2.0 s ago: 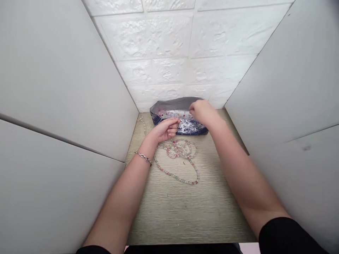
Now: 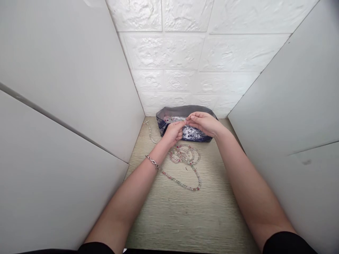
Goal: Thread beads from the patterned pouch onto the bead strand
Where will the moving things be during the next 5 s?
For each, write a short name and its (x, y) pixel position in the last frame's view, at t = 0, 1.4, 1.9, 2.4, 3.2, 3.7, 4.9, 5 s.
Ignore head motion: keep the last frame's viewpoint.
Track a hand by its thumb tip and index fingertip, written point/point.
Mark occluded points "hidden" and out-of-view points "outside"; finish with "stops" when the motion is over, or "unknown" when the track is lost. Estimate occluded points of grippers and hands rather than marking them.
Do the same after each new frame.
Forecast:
right hand: (190, 117)/(189, 119) (188, 123)/(188, 122) (188, 122)/(186, 122) (191, 119)/(187, 120) (191, 119)/(189, 120) (191, 118)/(188, 119) (188, 125)/(186, 124) (188, 125)/(186, 124)

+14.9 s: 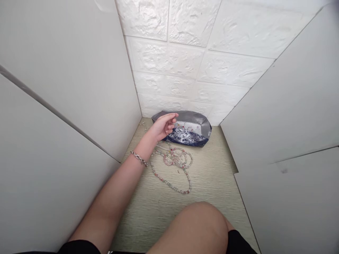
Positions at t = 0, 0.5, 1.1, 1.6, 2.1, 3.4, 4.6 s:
left hand: (177, 115)/(178, 117) (178, 116)/(180, 118) (178, 142)/(178, 143) (179, 143)/(178, 147) (181, 137)/(180, 141) (181, 125)/(179, 129) (177, 123)/(173, 126)

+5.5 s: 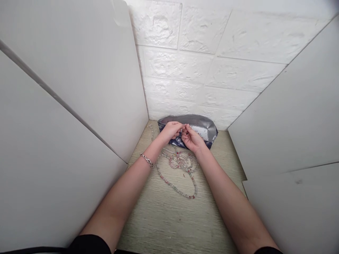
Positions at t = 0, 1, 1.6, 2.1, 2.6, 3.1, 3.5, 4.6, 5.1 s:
left hand: (185, 127)/(180, 130) (184, 127)/(180, 131) (186, 124)/(187, 127) (184, 122)/(186, 123) (186, 121)/(189, 124) (190, 127)/(186, 130) (189, 128)/(186, 131) stops
right hand: (186, 124)/(185, 125) (185, 124)/(185, 126) (185, 121)/(185, 124) (187, 121)/(185, 121) (189, 120)/(187, 123) (192, 125)/(194, 122) (190, 123)/(191, 125) stops

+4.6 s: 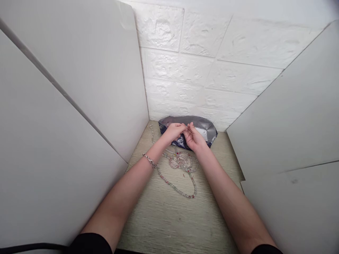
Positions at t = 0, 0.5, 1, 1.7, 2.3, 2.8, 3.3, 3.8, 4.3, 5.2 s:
left hand: (189, 127)/(184, 131) (188, 128)/(183, 131) (187, 127)/(183, 131) (189, 126)/(186, 132) (190, 125)/(190, 130) (189, 125)/(192, 127) (190, 128)/(189, 130) (187, 125)/(182, 129) (189, 127)/(188, 131) (187, 127)/(186, 131)

